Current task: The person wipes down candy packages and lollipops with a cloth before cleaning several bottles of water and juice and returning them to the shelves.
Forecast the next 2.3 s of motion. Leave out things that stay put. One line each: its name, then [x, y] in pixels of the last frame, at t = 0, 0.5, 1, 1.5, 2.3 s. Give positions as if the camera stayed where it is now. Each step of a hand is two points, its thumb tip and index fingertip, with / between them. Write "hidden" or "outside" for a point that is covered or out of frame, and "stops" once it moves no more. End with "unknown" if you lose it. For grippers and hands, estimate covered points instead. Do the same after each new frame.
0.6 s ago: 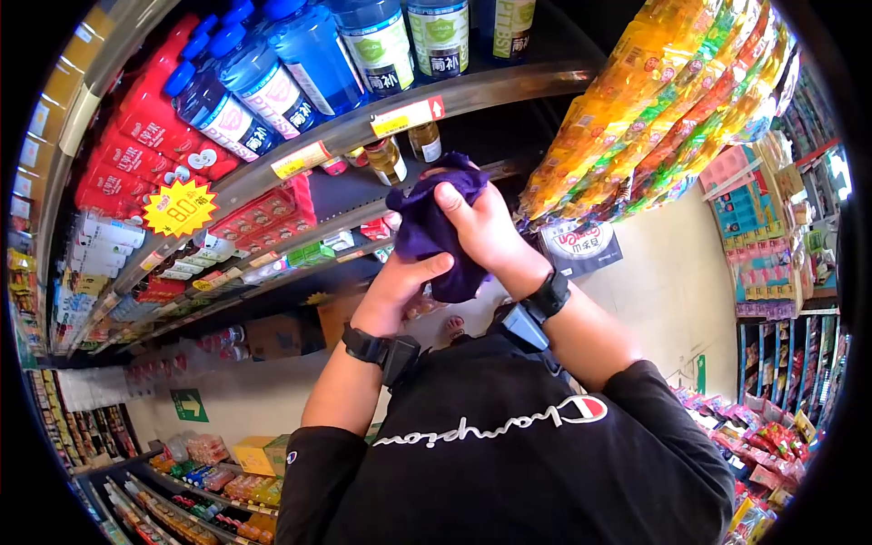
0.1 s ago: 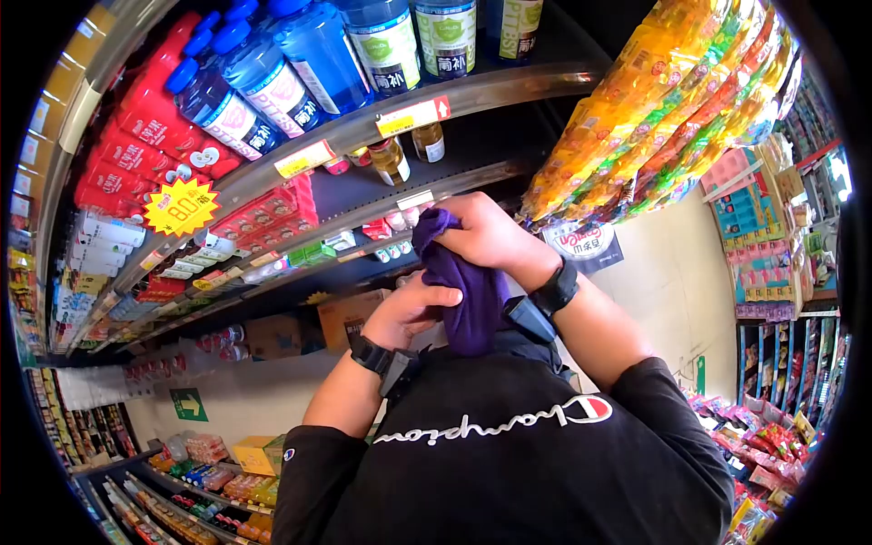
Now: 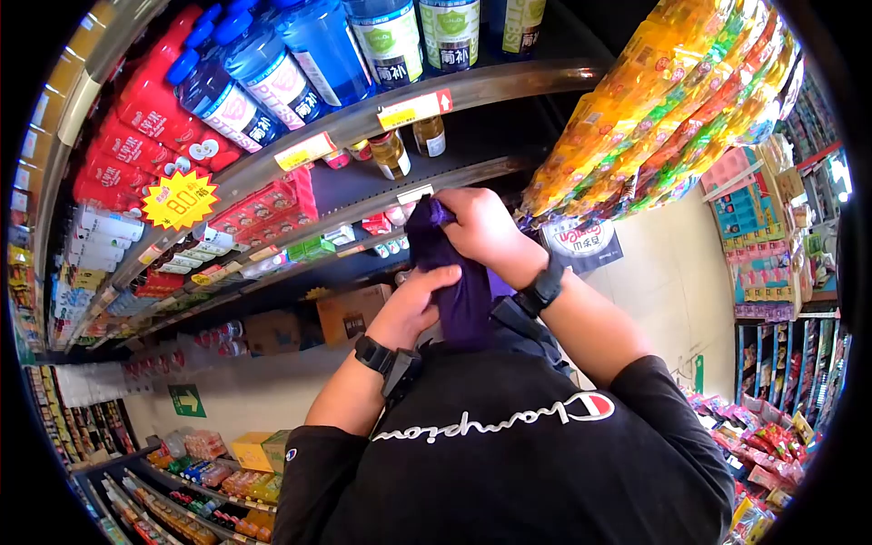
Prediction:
purple cloth: [452, 272] [458, 244] [488, 226] [560, 227] [572, 303]
small amber juice bottle with white and pink label: hidden [452, 320] [442, 305] [345, 184] [359, 164]
left hand: [460, 267]/[469, 246] [404, 230]/[466, 235] [411, 256]/[452, 260] [364, 172]/[339, 161] [372, 153]/[351, 141]
right hand: [450, 215]/[439, 199] [487, 169]/[466, 170] [533, 155]/[502, 160] [632, 194]/[580, 175] [631, 261]/[579, 250]

